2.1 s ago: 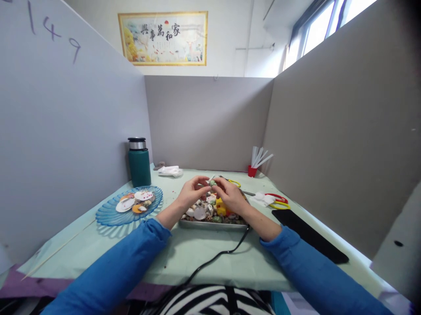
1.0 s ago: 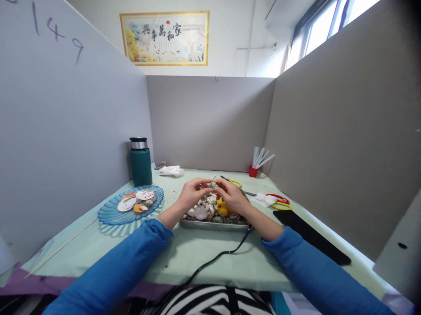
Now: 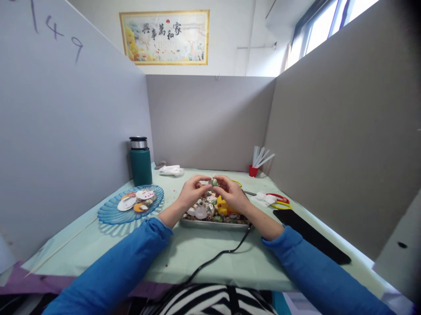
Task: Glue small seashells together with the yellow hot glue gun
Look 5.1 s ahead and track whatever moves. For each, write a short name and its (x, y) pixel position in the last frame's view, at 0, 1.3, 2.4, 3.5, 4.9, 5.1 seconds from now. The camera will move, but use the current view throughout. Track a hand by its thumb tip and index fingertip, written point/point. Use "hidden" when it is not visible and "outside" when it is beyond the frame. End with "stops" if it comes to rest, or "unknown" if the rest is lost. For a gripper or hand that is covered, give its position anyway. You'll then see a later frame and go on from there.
right hand: (215, 187)/(213, 180) (215, 188)/(214, 189) (216, 188)/(214, 181) (212, 191)/(213, 186) stops

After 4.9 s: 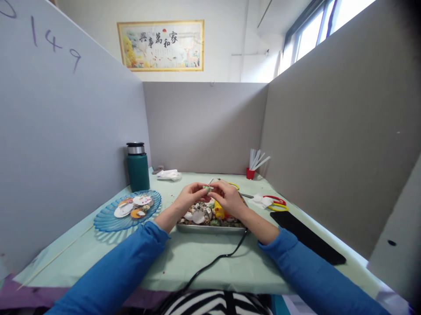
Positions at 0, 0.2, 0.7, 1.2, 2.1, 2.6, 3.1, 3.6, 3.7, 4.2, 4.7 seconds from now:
green and white seashell cluster: (209, 189) (208, 189) (208, 188) (168, 178) hidden hidden hidden hidden hidden (141, 214) (141, 214)
round white seashell: hidden hidden hidden hidden hidden hidden (191, 187) (189, 184) (188, 184) (200, 191) (204, 195)
left hand: (209, 190)/(209, 188) (209, 191)/(209, 189) (209, 190)/(208, 187) (174, 180)/(171, 179) (188, 197)/(189, 194) (194, 206)/(198, 201) (192, 191)/(190, 187) (192, 186)/(190, 182) (193, 187)/(190, 183) (202, 196)/(202, 188) (204, 201)/(206, 191)
right hand: (210, 193)/(209, 188) (210, 193)/(209, 188) (210, 194)/(210, 184) (213, 191)/(210, 186) (218, 201)/(221, 200) (226, 213)/(230, 208) (217, 199)/(221, 200) (200, 198)/(199, 200) (199, 197)/(199, 199) (209, 193)/(212, 197) (212, 193)/(212, 195)

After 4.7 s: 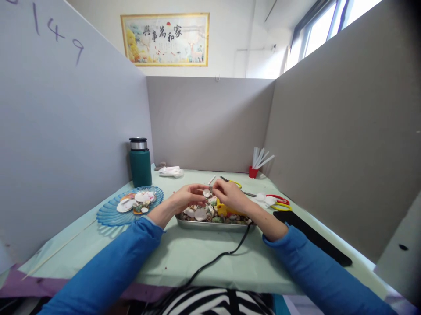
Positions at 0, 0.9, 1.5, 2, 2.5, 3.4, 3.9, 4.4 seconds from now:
yellow hot glue gun: (225, 208) (225, 207) (230, 172) (229, 181) (227, 181) (227, 180) (223, 182) (229, 178)
round white seashell: (207, 192) (200, 186) (199, 185) (197, 184) hidden hidden hidden hidden
small brownish seashell: hidden hidden hidden hidden hidden (206, 197) (211, 202) (215, 193)
left hand: (207, 199)/(209, 189) (202, 193)/(201, 184) (203, 191)/(201, 182) (201, 188)/(200, 181) (196, 205)/(203, 201) (208, 199)/(206, 199) (212, 200)/(209, 200) (217, 200)/(213, 194)
right hand: (215, 190)/(214, 193) (232, 218)/(233, 205) (235, 176)/(229, 178) (222, 186)/(221, 188) (219, 191)/(221, 192) (218, 191)/(219, 189) (213, 197)/(212, 187) (219, 189)/(219, 185)

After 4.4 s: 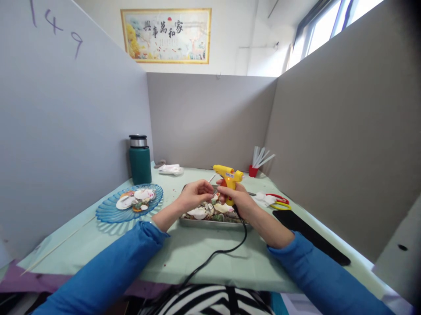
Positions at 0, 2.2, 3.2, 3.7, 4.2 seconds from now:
yellow hot glue gun: (229, 177) (218, 189) (215, 195) stops
small brownish seashell: (214, 192) (199, 181) stops
left hand: (217, 198)/(213, 192) (200, 178)/(198, 179) (200, 183)/(198, 182) stops
right hand: (219, 188)/(218, 183) (217, 199)/(217, 198) (225, 202)/(215, 193) stops

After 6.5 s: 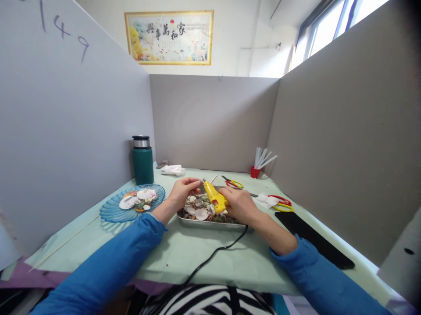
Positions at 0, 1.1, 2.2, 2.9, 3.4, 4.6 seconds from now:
yellow hot glue gun: (216, 198) (222, 207) stops
round white seashell: hidden hidden (202, 182) (206, 186) (220, 175) (212, 183)
left hand: (201, 183)/(199, 182) (201, 182)/(199, 182) (199, 173)/(198, 173) (202, 179)/(202, 179) (205, 181)/(204, 180) (208, 183)/(206, 182)
right hand: (227, 203)/(218, 194) (231, 214)/(225, 200) (202, 187)/(200, 190) (206, 183)/(203, 185) (223, 171)/(219, 170) (215, 186)/(214, 183)

